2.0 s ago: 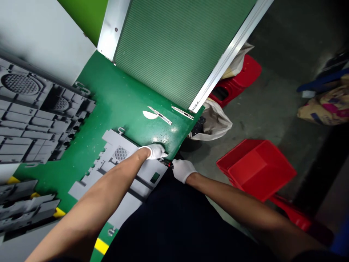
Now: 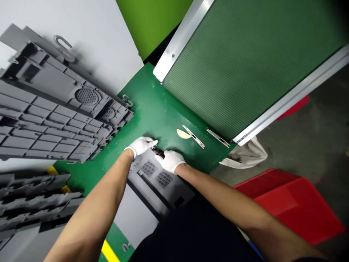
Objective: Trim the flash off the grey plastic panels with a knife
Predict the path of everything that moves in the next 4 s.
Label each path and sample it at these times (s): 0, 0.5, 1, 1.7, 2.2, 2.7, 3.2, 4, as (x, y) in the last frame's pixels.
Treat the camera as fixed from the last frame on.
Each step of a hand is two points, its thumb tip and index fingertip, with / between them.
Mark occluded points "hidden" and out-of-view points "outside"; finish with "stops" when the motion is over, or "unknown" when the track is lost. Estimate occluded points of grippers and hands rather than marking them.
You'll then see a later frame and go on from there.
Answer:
grey plastic panel: (150, 193) (149, 195) (147, 193) (147, 186) (152, 193) hidden hidden (153, 194)
red and black cutting pliers: (159, 152) (158, 151) (158, 151) (202, 173) (210, 177) (214, 174) (199, 180) (193, 176)
left hand: (159, 142)/(153, 148) (161, 143)/(154, 147) (159, 143)/(154, 146) (218, 159)/(215, 154) (163, 187)/(164, 177) unknown
right hand: (156, 155)/(165, 158) (154, 154)/(164, 157) (154, 154)/(163, 158) (202, 173)/(202, 183) (211, 178)/(210, 189) (214, 176)/(214, 186) (197, 183)/(202, 185) (193, 178)/(199, 179)

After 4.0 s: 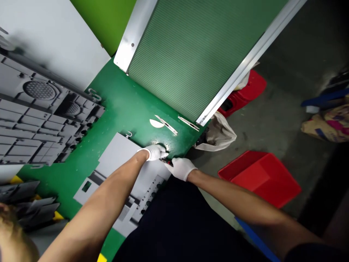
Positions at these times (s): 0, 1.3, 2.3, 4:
grey plastic panel: (124, 183) (119, 189) (129, 185) (126, 182)
red and black cutting pliers: (167, 162) (163, 164) (175, 160) (129, 145)
left hand: (170, 157)/(162, 159) (167, 158)/(158, 160) (139, 117)/(134, 120) (130, 137)/(128, 141)
right hand: (166, 165)/(174, 165) (161, 167)/(170, 166) (173, 161)/(177, 167) (125, 146)/(137, 150)

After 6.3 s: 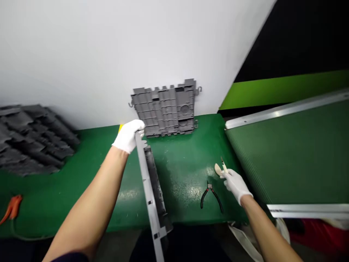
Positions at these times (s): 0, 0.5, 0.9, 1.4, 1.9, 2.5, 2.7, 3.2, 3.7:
grey plastic panel: (153, 193) (130, 211) (131, 213) (134, 211) (134, 213) (121, 203) (123, 205) (127, 207) (126, 206)
slim trimming knife: (225, 168) (127, 222) (124, 236) (131, 244) (138, 222) (118, 146) (119, 146) (123, 147) (120, 144)
left hand: (147, 127)/(140, 130) (123, 136)/(125, 136) (122, 135)/(122, 139) (122, 135)/(122, 140) (123, 136)/(122, 139) (113, 128)/(120, 141) (115, 129)/(120, 142) (118, 130)/(121, 143) (115, 130)/(119, 141)
right hand: (219, 167)/(214, 173) (121, 226)/(143, 238) (117, 244)/(137, 257) (126, 250)/(143, 261) (115, 241)/(136, 250) (110, 144)/(129, 151) (111, 145)/(132, 149) (114, 150)/(136, 150) (111, 143)/(135, 148)

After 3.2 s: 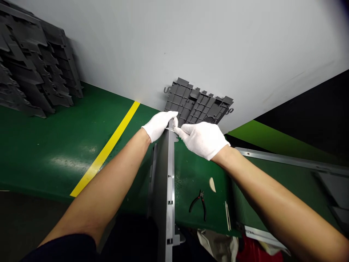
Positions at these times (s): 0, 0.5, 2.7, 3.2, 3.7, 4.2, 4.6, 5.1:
grey plastic panel: (166, 191) (165, 190) (171, 179) (205, 167) (192, 192) (178, 188) stops
slim trimming knife: (173, 130) (174, 126) (220, 194) (272, 197) (202, 145) (191, 197) (192, 229) (191, 231)
left hand: (178, 112)/(176, 126) (177, 110)/(175, 123) (190, 212)/(173, 203) unknown
right hand: (174, 131)/(185, 139) (177, 123)/(187, 137) (220, 174)/(213, 188) (263, 198)/(246, 213) (185, 151)/(196, 157) (203, 196)/(212, 214) (202, 231)/(220, 250) (203, 235)/(222, 253)

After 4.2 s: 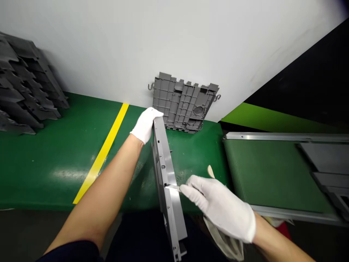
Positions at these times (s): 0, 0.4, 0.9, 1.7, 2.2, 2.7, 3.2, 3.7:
slim trimming knife: (176, 188) (179, 217) (178, 219) (181, 223) (182, 233) (192, 139) (156, 120) (157, 121)
left hand: (163, 116)/(154, 118) (162, 116)/(157, 118) (162, 115)/(158, 117) (163, 115)/(158, 118) (164, 115)/(158, 117) (166, 117)/(156, 118) (155, 104)/(159, 111) (157, 105)/(160, 113)
right hand: (184, 185)/(196, 200) (186, 216)/(205, 231) (187, 220)/(207, 233) (190, 227)/(208, 233) (193, 229)/(209, 242) (193, 145)/(195, 159) (158, 117)/(171, 126) (159, 120)/(172, 126)

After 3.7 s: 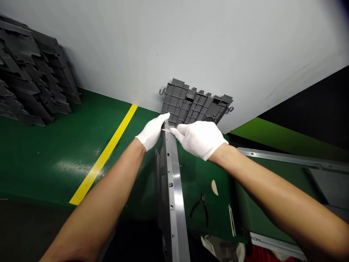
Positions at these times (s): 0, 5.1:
grey plastic panel: (172, 193) (149, 112)
grey plastic panel: (195, 106) (160, 174)
red and black cutting pliers: (201, 207) (218, 202)
slim trimming knife: (168, 130) (230, 202)
left hand: (170, 113)/(172, 121) (163, 203)/(168, 201)
right hand: (171, 130)/(183, 137) (204, 205)/(212, 205)

